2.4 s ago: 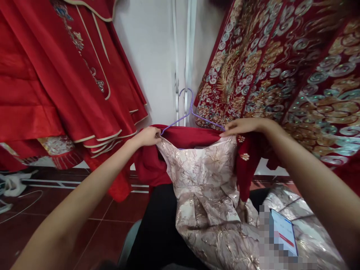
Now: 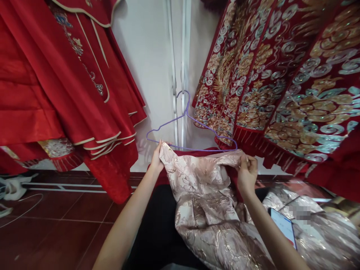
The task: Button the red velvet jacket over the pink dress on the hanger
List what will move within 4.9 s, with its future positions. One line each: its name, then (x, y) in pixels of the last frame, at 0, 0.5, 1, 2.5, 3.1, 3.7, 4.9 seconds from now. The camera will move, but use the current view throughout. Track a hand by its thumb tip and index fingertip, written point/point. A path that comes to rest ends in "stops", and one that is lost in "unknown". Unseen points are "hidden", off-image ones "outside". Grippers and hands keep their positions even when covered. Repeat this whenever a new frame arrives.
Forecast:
left hand: (162, 140)/(166, 145) (164, 142)/(168, 147) (150, 146)/(150, 145) (148, 149)/(149, 147) (150, 144)/(151, 143) (154, 139)/(154, 136) (167, 156)/(165, 152)
right hand: (244, 157)/(243, 158) (233, 135)/(231, 135) (222, 126)/(222, 129) stops

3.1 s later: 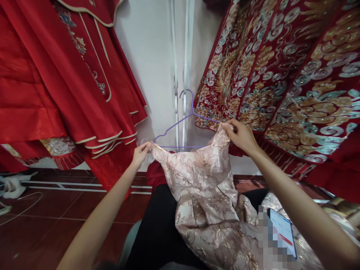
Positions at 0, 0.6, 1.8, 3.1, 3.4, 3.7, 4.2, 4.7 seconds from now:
red velvet jacket: (156, 175) (156, 175) (160, 174) hidden hidden hidden (186, 149) (188, 144)
left hand: (152, 144)/(152, 142) (155, 138)/(156, 135) (168, 155)/(166, 152) unknown

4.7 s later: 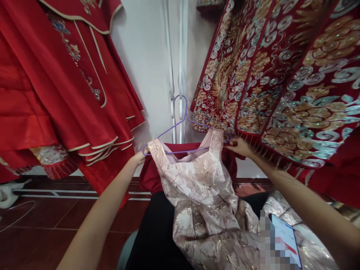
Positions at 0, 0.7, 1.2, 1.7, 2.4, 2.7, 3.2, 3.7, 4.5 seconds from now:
red velvet jacket: (184, 149) (185, 144) (186, 144) (198, 153) (196, 155) (190, 180) (189, 176) (190, 174) (190, 172)
left hand: (157, 148)/(157, 146) (146, 130)/(147, 134) (151, 151)/(148, 148) (182, 160)/(177, 159) (178, 161)/(175, 154) (180, 160)/(178, 157) (184, 162)/(182, 159) (183, 161)/(183, 159) (183, 162)/(187, 159)
right hand: (224, 147)/(233, 147) (223, 134)/(223, 130) (227, 142)/(230, 143) (184, 166)/(185, 172) (186, 167)/(187, 158) (187, 161)/(183, 157) (187, 158)/(183, 153) (187, 158)/(184, 155) (191, 163)/(194, 150)

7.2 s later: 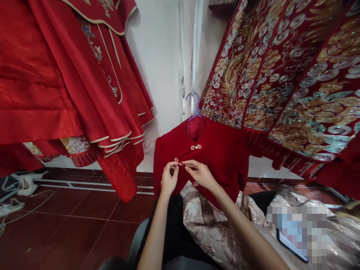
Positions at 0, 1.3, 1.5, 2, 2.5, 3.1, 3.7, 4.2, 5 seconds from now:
red velvet jacket: (200, 157) (202, 160) (202, 159) (202, 159) (202, 160) (202, 161) (203, 160) (203, 160) (207, 160)
left hand: (178, 167)/(178, 164) (179, 187)/(181, 183) (186, 187)/(183, 183) (183, 184)/(184, 182) (179, 183)/(180, 181) (188, 184)/(185, 183) (180, 166)/(181, 166) (180, 163)/(181, 163) (200, 150)/(200, 148)
right hand: (188, 168)/(183, 163) (193, 190)/(190, 190) (188, 182)/(186, 181) (186, 182)/(184, 181) (201, 181)/(199, 184) (192, 186)/(188, 181) (200, 192)/(195, 183) (201, 193)/(196, 184) (221, 199)/(215, 191)

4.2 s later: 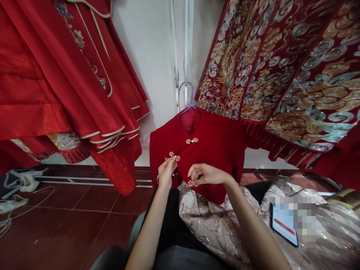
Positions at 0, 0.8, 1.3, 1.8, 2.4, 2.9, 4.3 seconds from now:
pink brocade dress: (211, 221) (211, 221) (211, 221) (211, 221) (211, 221) (211, 221) (211, 197)
red velvet jacket: (197, 153) (202, 153) (202, 155) (194, 127) (193, 125) (158, 169) (158, 169)
left hand: (174, 157)/(176, 157) (194, 144)/(194, 142) (194, 145)/(198, 145) (172, 141)/(162, 144) (165, 135)/(164, 140) (164, 129)/(165, 134) (165, 133)/(169, 139)
right hand: (194, 186)/(190, 178) (213, 192)/(208, 183) (201, 138)/(201, 133) (202, 142)/(215, 128) (216, 127)/(229, 119) (227, 130)/(229, 127) (249, 146)/(248, 148)

